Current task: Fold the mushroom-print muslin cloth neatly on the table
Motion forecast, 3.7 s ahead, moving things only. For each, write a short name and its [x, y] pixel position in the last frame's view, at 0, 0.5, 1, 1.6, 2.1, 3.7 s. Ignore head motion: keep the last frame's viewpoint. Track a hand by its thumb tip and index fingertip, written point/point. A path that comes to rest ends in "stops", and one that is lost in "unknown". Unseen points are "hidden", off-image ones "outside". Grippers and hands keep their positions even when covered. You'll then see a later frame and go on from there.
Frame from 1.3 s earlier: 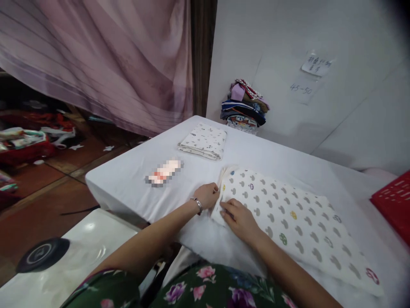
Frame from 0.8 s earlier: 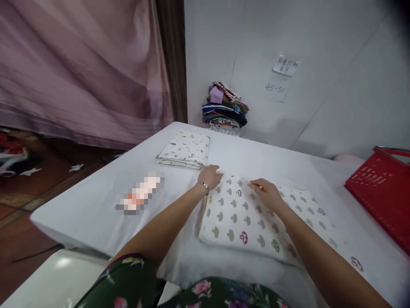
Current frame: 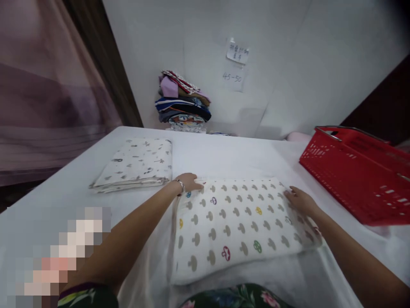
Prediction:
mushroom-print muslin cloth: [242, 221] [241, 220] [239, 216] [225, 195] [226, 194] [268, 210]
left hand: [203, 187]/[197, 183] [207, 181]/[198, 184] [199, 183]/[192, 188] [193, 199]/[185, 207] [193, 206]/[189, 206] [219, 167]/[216, 165]
right hand: [283, 192]/[286, 187] [291, 205]/[294, 202] [295, 197]/[293, 196] [256, 165]/[259, 160] [247, 217]/[244, 215] [308, 222]/[310, 224]

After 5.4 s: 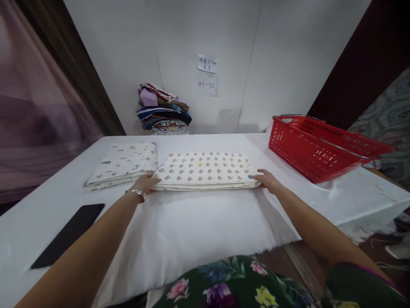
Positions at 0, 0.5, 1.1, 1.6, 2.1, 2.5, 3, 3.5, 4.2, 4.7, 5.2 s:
mushroom-print muslin cloth: [206, 169] [208, 179] stops
left hand: [161, 179]/[159, 177] [162, 195]/[154, 188] [205, 199]/[205, 197] [206, 199]/[205, 200] [207, 201]/[207, 199] [214, 198]/[213, 196] [222, 199]/[220, 203] [218, 199]/[219, 200] [217, 197]/[217, 200] stops
right hand: [252, 177]/[256, 172] [267, 183]/[267, 180] [261, 192]/[256, 193] [265, 192]/[259, 193] [264, 195]/[258, 195] [252, 197]/[248, 196] [250, 199]/[247, 201] [251, 199]/[245, 197] stops

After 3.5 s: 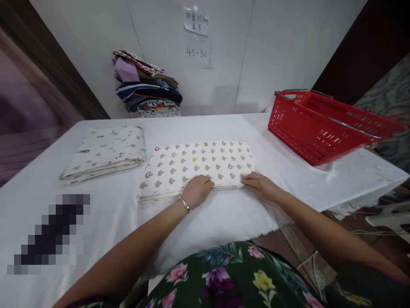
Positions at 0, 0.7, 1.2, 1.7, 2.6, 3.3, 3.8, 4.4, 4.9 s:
right hand: [247, 186]/[240, 184] [249, 183]/[242, 183] [248, 186]/[241, 185] [250, 184]/[242, 183] [249, 183]/[243, 183] [248, 186]/[243, 187] [245, 183]/[240, 182] [239, 183]/[236, 187] [242, 185]/[238, 188]

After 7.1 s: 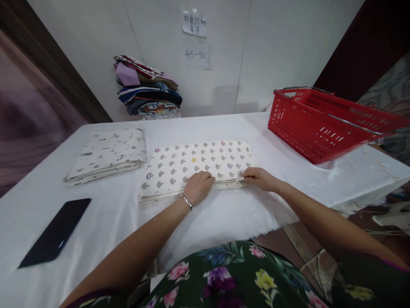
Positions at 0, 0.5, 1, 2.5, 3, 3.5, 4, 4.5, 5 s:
left hand: [210, 181]/[213, 182] [211, 183]/[213, 185] [211, 186]/[213, 187] [210, 186]/[211, 188] [212, 184]/[211, 184] [211, 179]/[211, 182] [211, 181]/[210, 184] [201, 185]/[206, 184] [198, 158]/[201, 158]
right hand: [246, 177]/[242, 181] [246, 184]/[241, 185] [245, 186]/[240, 187] [244, 180]/[242, 183] [244, 185]/[239, 183] [241, 184]/[238, 181] [247, 181]/[240, 176] [248, 178]/[242, 178] [248, 150]/[246, 150]

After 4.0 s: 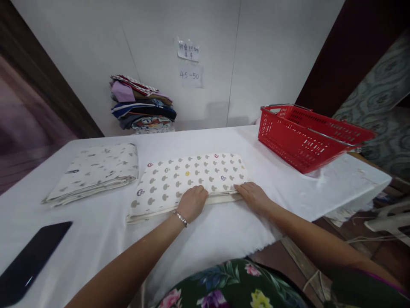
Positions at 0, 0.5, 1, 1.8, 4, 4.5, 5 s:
mushroom-print muslin cloth: [191, 181] [191, 181] [195, 174] [191, 182] [200, 184] stops
left hand: [206, 195]/[204, 198] [195, 200]/[201, 198] [192, 172]/[195, 172] [201, 204]/[205, 201] [128, 218]/[137, 209] [131, 216]/[129, 222] [131, 217]/[130, 222]
right hand: [241, 194]/[234, 189] [242, 191]/[237, 190] [240, 162]/[238, 163] [249, 197]/[244, 193] stops

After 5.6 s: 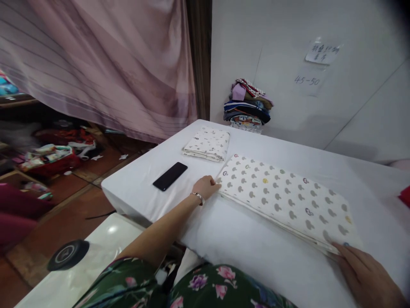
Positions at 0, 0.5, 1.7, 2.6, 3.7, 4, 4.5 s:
mushroom-print muslin cloth: [279, 196] [279, 195] [275, 180] [268, 170] [273, 178] [272, 181] [271, 184]
left hand: [219, 185]/[214, 187] [219, 182]/[213, 185] [237, 141]/[240, 141] [253, 113]/[257, 113] [233, 159]/[234, 158] [230, 166]/[227, 167] [225, 179]/[219, 180]
right hand: [339, 262]/[330, 242] [338, 262]/[335, 242] [375, 205]/[367, 197] [351, 135]/[349, 136] [352, 217]/[341, 209] [353, 229]/[340, 219] [351, 247]/[342, 238]

